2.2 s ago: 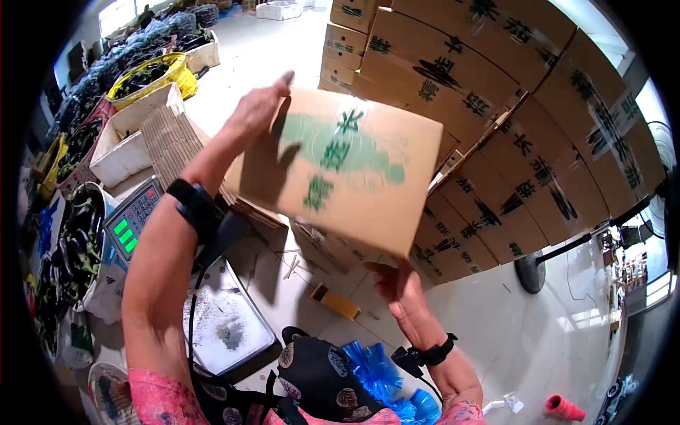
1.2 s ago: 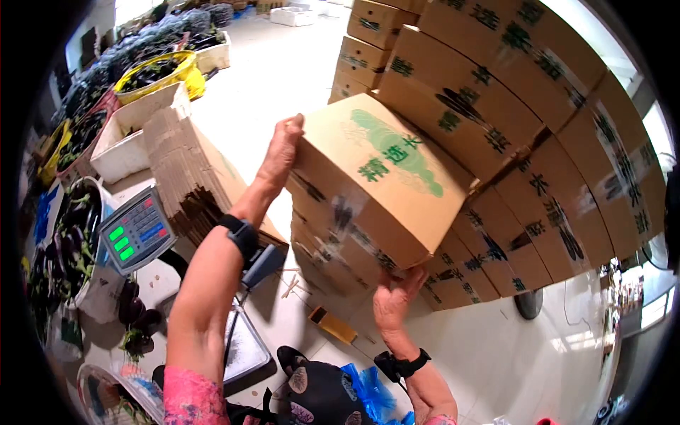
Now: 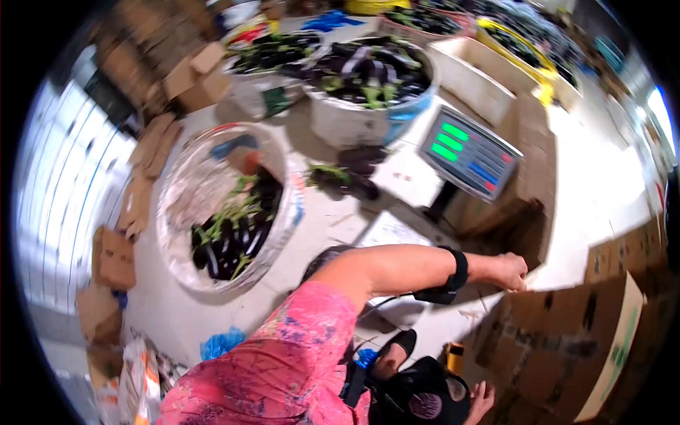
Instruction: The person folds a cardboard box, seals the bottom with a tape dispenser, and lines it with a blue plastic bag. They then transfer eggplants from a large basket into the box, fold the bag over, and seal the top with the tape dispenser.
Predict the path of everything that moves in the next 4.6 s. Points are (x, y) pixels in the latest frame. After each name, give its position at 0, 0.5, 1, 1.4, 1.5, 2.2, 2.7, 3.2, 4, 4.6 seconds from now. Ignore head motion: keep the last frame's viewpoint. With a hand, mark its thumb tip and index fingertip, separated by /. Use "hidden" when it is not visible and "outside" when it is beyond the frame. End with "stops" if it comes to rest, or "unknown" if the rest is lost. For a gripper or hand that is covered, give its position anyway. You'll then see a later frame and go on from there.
foldable cardboard box marked 5+: hidden hidden (546, 215) (561, 221) (559, 223) (545, 275) (651, 301) (406, 297) (404, 291) (397, 268)
left hand: (523, 290)/(520, 284) (436, 340)/(445, 332) (402, 323)/(410, 312) (403, 316)/(413, 306) (402, 316)/(410, 305) (404, 329)/(415, 315) (412, 319)/(425, 307) (378, 144)/(388, 129) (415, 179)/(420, 148) (341, 212)/(372, 180)
right hand: (488, 383)/(493, 380) (540, 291)/(536, 289) (551, 245)/(545, 251) (565, 256)/(570, 256) (558, 257)/(568, 254) (549, 289)/(553, 294) (598, 411)/(612, 392) (410, 424)/(421, 413) (429, 360)/(436, 343) (490, 302)/(489, 320)

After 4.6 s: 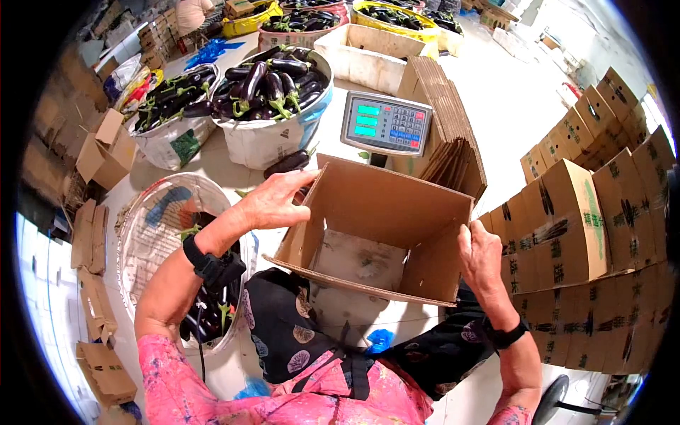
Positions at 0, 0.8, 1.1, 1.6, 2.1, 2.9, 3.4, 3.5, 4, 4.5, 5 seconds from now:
foldable cardboard box marked 5+: (377, 234) (375, 242) (381, 234) (370, 242) (372, 236) (371, 239) (371, 244) (369, 243) (365, 245) (373, 245) (378, 245)
yellow tape dispenser: (455, 302) (455, 302) (455, 302) (455, 302) (455, 302) (455, 302) (455, 302) (455, 302) (454, 300) (529, 265) (476, 202)
left hand: (310, 208)/(323, 172) (331, 216)/(340, 191) (329, 190)/(328, 167) (312, 179)/(320, 173) (329, 169)/(338, 166) (343, 181)/(342, 176) (356, 180)/(355, 181) (356, 179)/(355, 181) (358, 178)/(357, 181) (350, 180)/(352, 180) (351, 182)/(352, 182)
right hand: (463, 225)/(470, 240) (366, 253)/(343, 223) (370, 247)/(351, 220) (403, 232)/(427, 205) (394, 264)/(414, 218) (391, 259)/(395, 222) (518, 262)/(516, 262) (498, 298)/(499, 298) (447, 311)/(461, 304) (527, 272)/(529, 258) (458, 242)/(476, 191)

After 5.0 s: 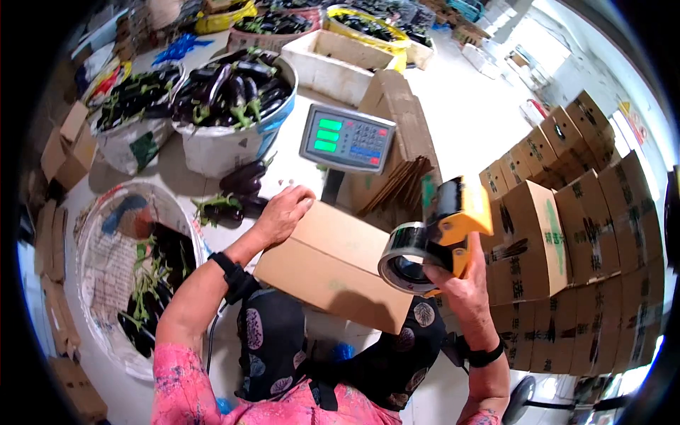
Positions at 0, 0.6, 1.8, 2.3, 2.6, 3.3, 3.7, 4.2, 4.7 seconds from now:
foldable cardboard box marked 5+: (335, 263) (329, 265) (326, 266) (326, 266) (326, 266) (323, 264) (329, 270) (313, 261) (315, 260)
yellow tape dispenser: (441, 234) (336, 230) (300, 228) (309, 233) (325, 232) (321, 235) (319, 235) (325, 239) (324, 239)
left hand: (310, 203)/(311, 202) (301, 189)/(301, 184) (298, 207)/(303, 219) (229, 188)/(233, 194) (245, 191)/(249, 198) (279, 222)/(276, 227) (282, 231)/(281, 229) (294, 189)/(311, 194) (298, 187)/(310, 189)
right hand: (421, 274)/(440, 221) (353, 265)/(371, 229) (333, 266)/(353, 228) (345, 273)/(365, 236) (354, 268)/(377, 243) (351, 269)/(367, 240) (350, 266)/(366, 239) (352, 268)/(369, 243) (349, 268)/(369, 246)

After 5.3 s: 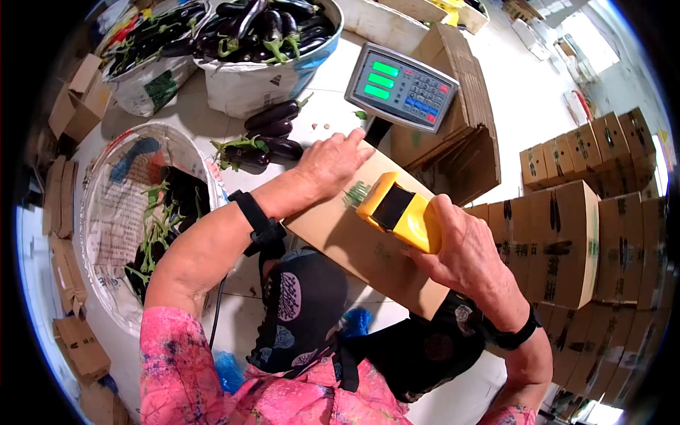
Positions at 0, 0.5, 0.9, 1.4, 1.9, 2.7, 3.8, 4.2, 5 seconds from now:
foldable cardboard box marked 5+: (367, 234) (392, 232) (403, 236) (407, 239) (404, 240) (422, 231) (436, 260) (394, 229) (364, 234)
yellow tape dispenser: (401, 212) (466, 280) (452, 280) (434, 292) (412, 266) (415, 294) stops
left hand: (351, 162)/(360, 149) (359, 156)/(363, 141) (374, 148)/(366, 134) (376, 149)/(370, 135) (377, 149)/(370, 135) (372, 140)/(363, 130) (289, 139)/(287, 147) (368, 182)/(336, 143) (313, 185)/(326, 176)
right hand: (414, 248)/(441, 220) (477, 302)/(496, 280) (461, 295)/(478, 273) (449, 306)/(463, 292) (436, 278)/(440, 269) (454, 226)/(461, 211) (507, 236)/(492, 218) (352, 303)/(354, 294) (448, 238)/(431, 238)

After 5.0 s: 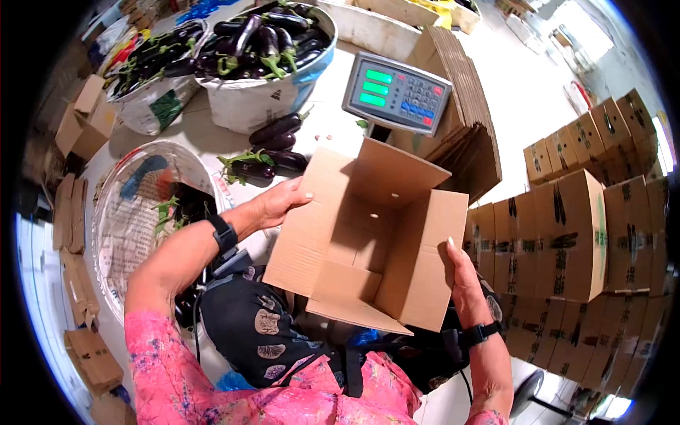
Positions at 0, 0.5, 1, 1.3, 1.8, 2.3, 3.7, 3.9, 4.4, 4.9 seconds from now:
foldable cardboard box marked 5+: (367, 239) (370, 243) (380, 243) stops
blue plastic bag: (437, 365) (437, 365) (437, 365) (437, 365) (400, 363) (465, 373) (456, 216) (376, 173) (445, 271) (460, 257)
left hand: (315, 194)/(328, 185) (341, 211)/(344, 201) (310, 207)/(312, 220) (297, 217)/(300, 218) (265, 194)/(267, 190) (502, 301)/(512, 275) (502, 245)/(577, 94) (497, 192)/(479, 103) (483, 250)/(485, 235) (455, 205)/(456, 207)
right hand: (450, 238)/(435, 240) (409, 237)/(393, 233) (476, 231)/(482, 243) (481, 322)/(485, 323) (410, 376)/(413, 377) (487, 366)/(485, 364) (486, 281)/(470, 271) (403, 244)/(396, 238) (480, 229)/(456, 191) (514, 244)/(501, 244)

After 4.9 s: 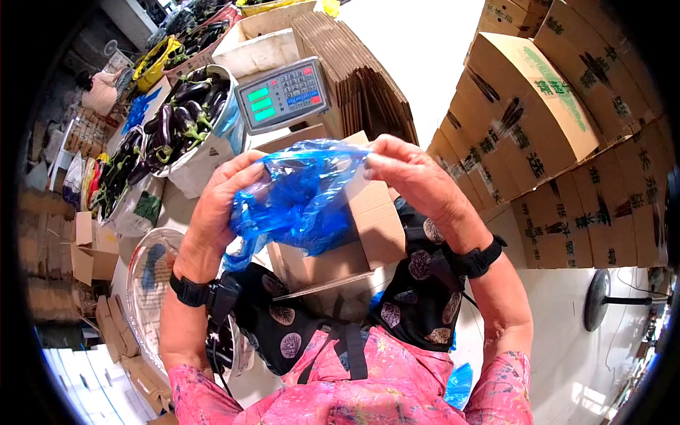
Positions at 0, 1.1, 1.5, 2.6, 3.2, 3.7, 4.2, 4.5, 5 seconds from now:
blue plastic bag: (297, 199) (288, 172) (293, 161) (280, 155) (257, 195) (299, 221) (290, 225) (264, 224) (266, 245)
left hand: (259, 164)/(275, 162) (229, 152)/(235, 150) (246, 140)/(249, 143) (237, 172)/(238, 158) (239, 268)/(245, 257) (286, 335)/(291, 326) (211, 278)/(217, 256) (244, 255)/(244, 227) (253, 265)/(258, 224)
right hand: (371, 153)/(362, 161) (369, 125)/(369, 135) (363, 119)/(365, 127) (355, 170)/(361, 158) (393, 218)/(395, 212) (428, 266)/(423, 264) (424, 285)/(425, 281) (413, 226)/(414, 215) (355, 240)/(370, 225)

